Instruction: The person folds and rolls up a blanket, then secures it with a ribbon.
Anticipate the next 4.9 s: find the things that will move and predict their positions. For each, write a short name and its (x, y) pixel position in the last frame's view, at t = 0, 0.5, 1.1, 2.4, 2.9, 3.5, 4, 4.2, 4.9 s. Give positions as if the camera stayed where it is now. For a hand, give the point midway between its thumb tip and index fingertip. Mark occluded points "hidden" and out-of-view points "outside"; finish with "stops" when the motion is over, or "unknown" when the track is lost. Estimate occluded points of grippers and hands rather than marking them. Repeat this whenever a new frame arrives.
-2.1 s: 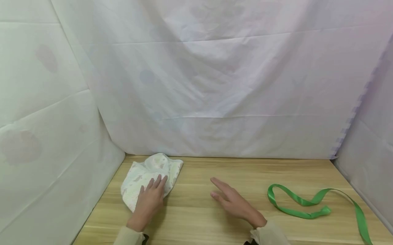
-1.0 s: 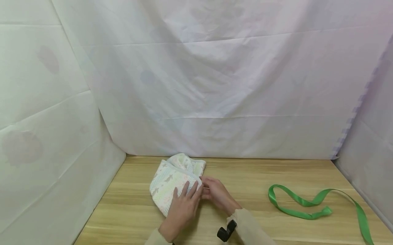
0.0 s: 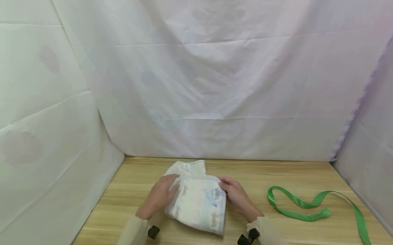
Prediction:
pastel striped blanket with rabbit pattern: (196, 198) (209, 199) (213, 201) (210, 183) (208, 197) (206, 199) (203, 195) (200, 193) (195, 198)
left hand: (178, 182) (182, 186) (191, 194) (177, 164) (174, 180) (181, 180) (174, 169) (167, 170) (155, 165)
right hand: (217, 182) (235, 182) (236, 181) (259, 188) (248, 191) (244, 190) (240, 192) stops

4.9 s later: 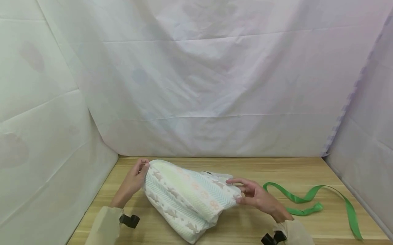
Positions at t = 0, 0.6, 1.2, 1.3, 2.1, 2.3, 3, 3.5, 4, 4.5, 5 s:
pastel striped blanket with rabbit pattern: (190, 197) (192, 195) (186, 200) (186, 200) (185, 192) (193, 184) (199, 187) (199, 187) (206, 188) (206, 189) (215, 184)
left hand: (148, 165) (147, 170) (142, 185) (144, 185) (135, 173) (128, 173) (126, 180) (127, 174) (140, 174) (145, 183) (152, 174)
right hand: (233, 192) (239, 175) (241, 171) (240, 171) (237, 174) (250, 174) (258, 181) (255, 169) (269, 172) (264, 179) (275, 176)

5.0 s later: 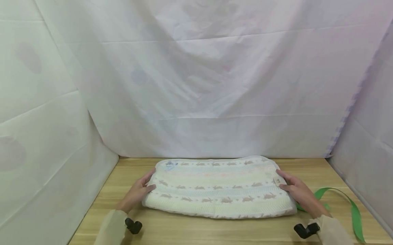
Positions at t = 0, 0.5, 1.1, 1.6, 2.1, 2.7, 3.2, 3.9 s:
pastel striped blanket with rabbit pattern: (218, 188) (218, 189) (218, 189) (217, 190) (218, 189) (218, 200) stops
left hand: (154, 178) (151, 185) (152, 195) (153, 195) (149, 187) (151, 196) (149, 199) (147, 201)
right hand: (278, 179) (285, 190) (287, 209) (285, 207) (289, 195) (287, 203) stops

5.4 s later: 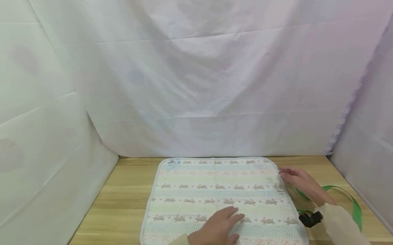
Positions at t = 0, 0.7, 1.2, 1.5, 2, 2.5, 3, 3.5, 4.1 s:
pastel striped blanket with rabbit pattern: (221, 201) (221, 201) (221, 201) (220, 201) (220, 201) (220, 201) (220, 200) (212, 198) (198, 197)
left hand: (243, 229) outside outside unknown
right hand: (282, 172) (280, 169) (278, 167) (278, 167) (277, 170) (279, 171) (276, 166) (261, 156) (232, 143)

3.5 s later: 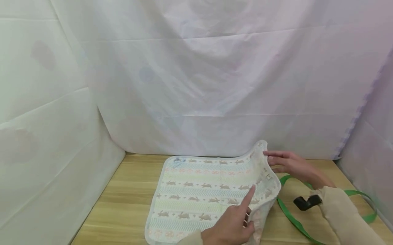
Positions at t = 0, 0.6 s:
pastel striped blanket with rabbit pattern: (217, 197) (203, 195)
left hand: (255, 207) (214, 196)
right hand: (268, 157) (239, 143)

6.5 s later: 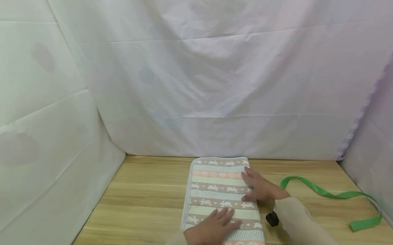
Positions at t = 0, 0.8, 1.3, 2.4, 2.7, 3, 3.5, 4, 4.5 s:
left hand: (240, 238) outside (209, 244) outside outside outside outside (201, 237) (200, 212)
right hand: (243, 186) (245, 201) (247, 235) outside outside (244, 244) outside unknown

